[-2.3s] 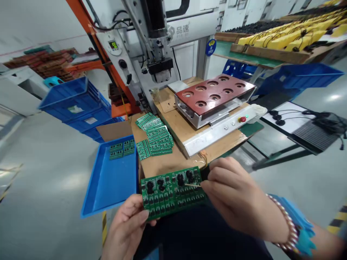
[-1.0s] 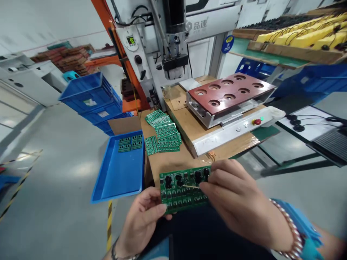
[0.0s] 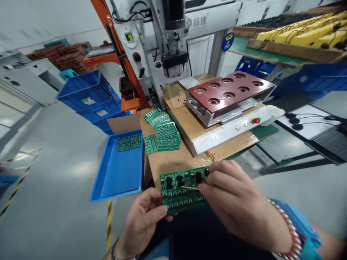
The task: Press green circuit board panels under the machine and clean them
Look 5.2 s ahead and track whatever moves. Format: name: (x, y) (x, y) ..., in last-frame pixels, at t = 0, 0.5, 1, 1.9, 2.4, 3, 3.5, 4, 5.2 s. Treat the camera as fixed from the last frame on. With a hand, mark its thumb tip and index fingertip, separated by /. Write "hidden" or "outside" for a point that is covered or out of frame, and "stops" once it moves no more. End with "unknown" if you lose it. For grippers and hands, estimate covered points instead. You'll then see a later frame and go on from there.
thin wooden stick: (192, 188) (195, 186) (193, 186) (193, 189) (195, 185) (195, 182) (193, 182) (196, 182) (192, 186)
right hand: (209, 191)/(203, 197) (212, 191)/(204, 193) (210, 191)/(205, 195) (211, 193)/(203, 199) (212, 190)/(203, 191) (212, 187)/(203, 188) (211, 186)/(203, 189) (212, 188)/(204, 189) (210, 190)/(203, 195)

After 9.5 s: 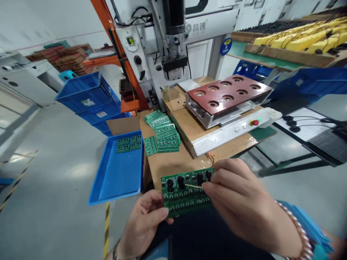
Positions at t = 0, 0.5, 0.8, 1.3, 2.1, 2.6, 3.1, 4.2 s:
thin wooden stick: (196, 187) (186, 186) (185, 188) (186, 193) (186, 190) (187, 183) (187, 188) (186, 191)
right hand: (212, 192)/(203, 194) (203, 190)/(195, 194) (203, 191)/(195, 197) (203, 195)/(195, 201) (204, 193)/(197, 198) (203, 187)/(196, 191) (203, 191)/(194, 193) (203, 193)/(199, 201)

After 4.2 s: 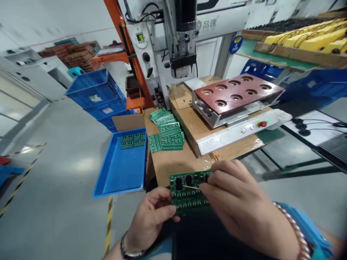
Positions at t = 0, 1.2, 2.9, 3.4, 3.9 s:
green circuit board panel with black blobs: (195, 191) (194, 191) (130, 159) (140, 151) (138, 149)
thin wooden stick: (194, 188) (193, 184) hidden hidden (170, 134)
left hand: (176, 208)/(174, 200) (175, 208)/(173, 199) (123, 160)/(124, 160) (133, 152)/(134, 152) (132, 151)/(131, 151)

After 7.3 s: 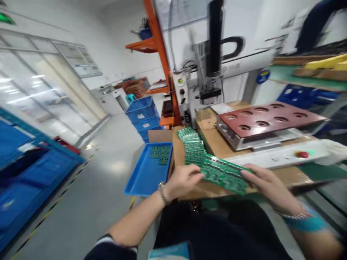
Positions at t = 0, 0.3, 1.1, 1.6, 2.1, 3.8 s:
green circuit board panel: (223, 174) (234, 184) (213, 184) (202, 155) (205, 116) (224, 105)
left hand: (202, 176)/(200, 178) (206, 186)/(209, 193) (203, 183)/(205, 184) (191, 159)/(191, 156) (195, 118)/(196, 117) (213, 106)/(215, 106)
right hand: (239, 172)/(238, 179) (246, 180)/(242, 177) (225, 178)/(221, 175) (239, 163)/(238, 160) (255, 164)/(266, 158) unknown

